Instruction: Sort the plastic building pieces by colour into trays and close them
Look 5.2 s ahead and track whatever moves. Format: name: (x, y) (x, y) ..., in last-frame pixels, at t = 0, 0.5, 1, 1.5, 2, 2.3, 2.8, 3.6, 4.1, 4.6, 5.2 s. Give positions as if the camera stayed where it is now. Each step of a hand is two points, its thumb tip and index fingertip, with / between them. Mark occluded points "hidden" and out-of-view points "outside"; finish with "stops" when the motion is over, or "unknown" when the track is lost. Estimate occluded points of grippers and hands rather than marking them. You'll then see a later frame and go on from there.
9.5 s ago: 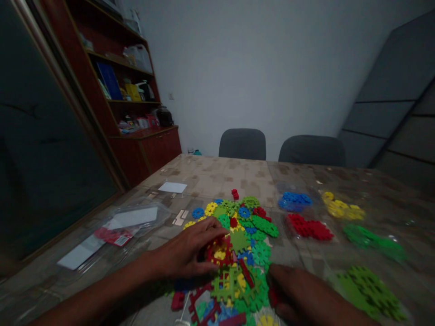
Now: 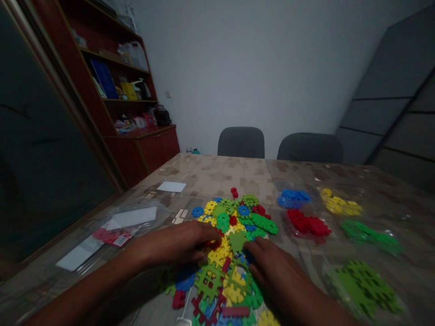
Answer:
lime green square lattice piece: (209, 280) (209, 280) (209, 280) (209, 280) (209, 280) (209, 280) (208, 284) (222, 270) (219, 271) (221, 273) (221, 277)
right hand: (254, 268)/(245, 261) (253, 276)/(244, 258) (253, 252)/(246, 252) (253, 287)/(239, 259) (258, 276)/(244, 255) (257, 268)/(248, 258) (251, 249)/(251, 257) (248, 241)/(245, 247) (232, 274)/(221, 263) (236, 289)/(213, 259) (228, 296)/(214, 263)

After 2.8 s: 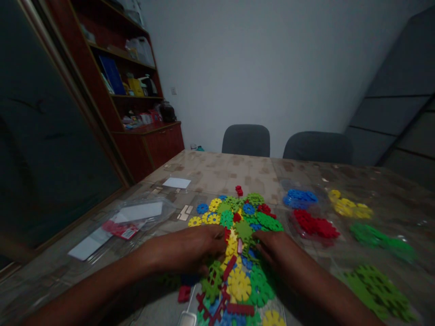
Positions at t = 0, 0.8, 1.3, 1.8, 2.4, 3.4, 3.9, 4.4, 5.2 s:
lime green square lattice piece: (213, 281) (227, 267) (224, 268) (226, 270) (226, 274) (370, 285) (366, 292) (366, 290) (366, 286)
left hand: (203, 270)/(217, 266) (221, 260)/(222, 261) (203, 246)/(204, 243) (203, 245)/(208, 243) (204, 245)/(212, 242) (214, 245)/(219, 245) (212, 244)/(221, 240) (208, 241)/(215, 234) (199, 248)/(207, 241)
right hand: (256, 247)/(255, 256) (253, 240)/(250, 245) (237, 272)/(226, 260) (240, 286)/(218, 256) (233, 293)/(219, 260) (379, 295)/(363, 263) (372, 277)/(355, 272) (354, 277)/(336, 260) (242, 295)/(235, 272)

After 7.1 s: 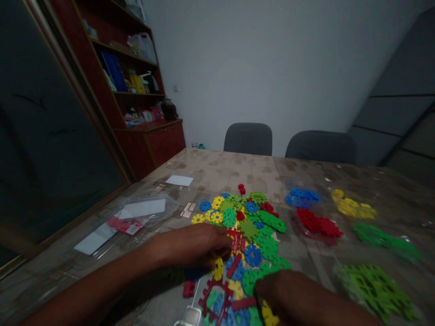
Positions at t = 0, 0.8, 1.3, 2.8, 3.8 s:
red square window piece: (235, 240) (235, 240) (235, 240) (235, 240) (232, 221)
bunch of yellow gear pieces: (218, 269) (246, 263) (243, 266) (359, 208) (359, 208)
left hand: (212, 263)/(224, 263) (231, 257)/(229, 257) (231, 255)/(230, 256) (206, 234)/(211, 232) (211, 235)/(219, 230)
right hand: (286, 320)/(263, 307) (245, 261)/(242, 255) (241, 270)/(235, 261) (309, 223)/(299, 221) (240, 251)/(232, 250)

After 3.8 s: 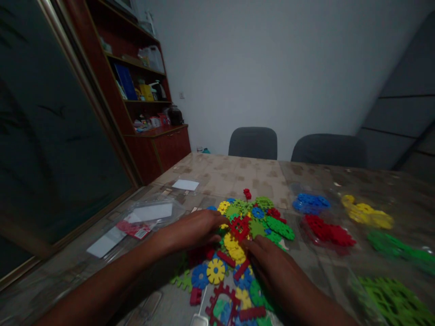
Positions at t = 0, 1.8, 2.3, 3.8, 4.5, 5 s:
red square window piece: (239, 227) (248, 224) stops
yellow gear piece: (235, 249) (235, 249) (234, 251) (272, 222) hidden hidden
left hand: (217, 241)/(225, 235) (211, 274)/(218, 270) (212, 269)/(214, 267) (224, 272)/(234, 258) (227, 266)/(232, 260) (227, 279)/(236, 263)
right hand: (247, 258)/(238, 257) (249, 269)/(243, 264) (238, 267)/(235, 259) (281, 227)/(285, 236) unknown

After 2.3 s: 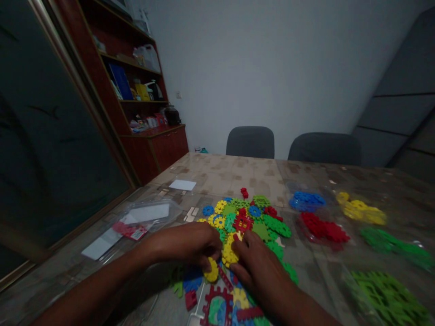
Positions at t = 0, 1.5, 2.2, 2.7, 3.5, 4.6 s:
yellow gear piece: (231, 250) (268, 220) hidden hidden (360, 207) (360, 207)
bunch of green gear pieces: (268, 290) (268, 290) (268, 290) (268, 290) (270, 281) hidden
left hand: (209, 268)/(211, 266) (221, 271)/(230, 257) (223, 265)/(229, 259) (224, 277)/(232, 261) (227, 257)/(228, 257) (234, 265)/(242, 267)
right hand: (235, 266)/(232, 258) (276, 225)/(281, 234) unknown

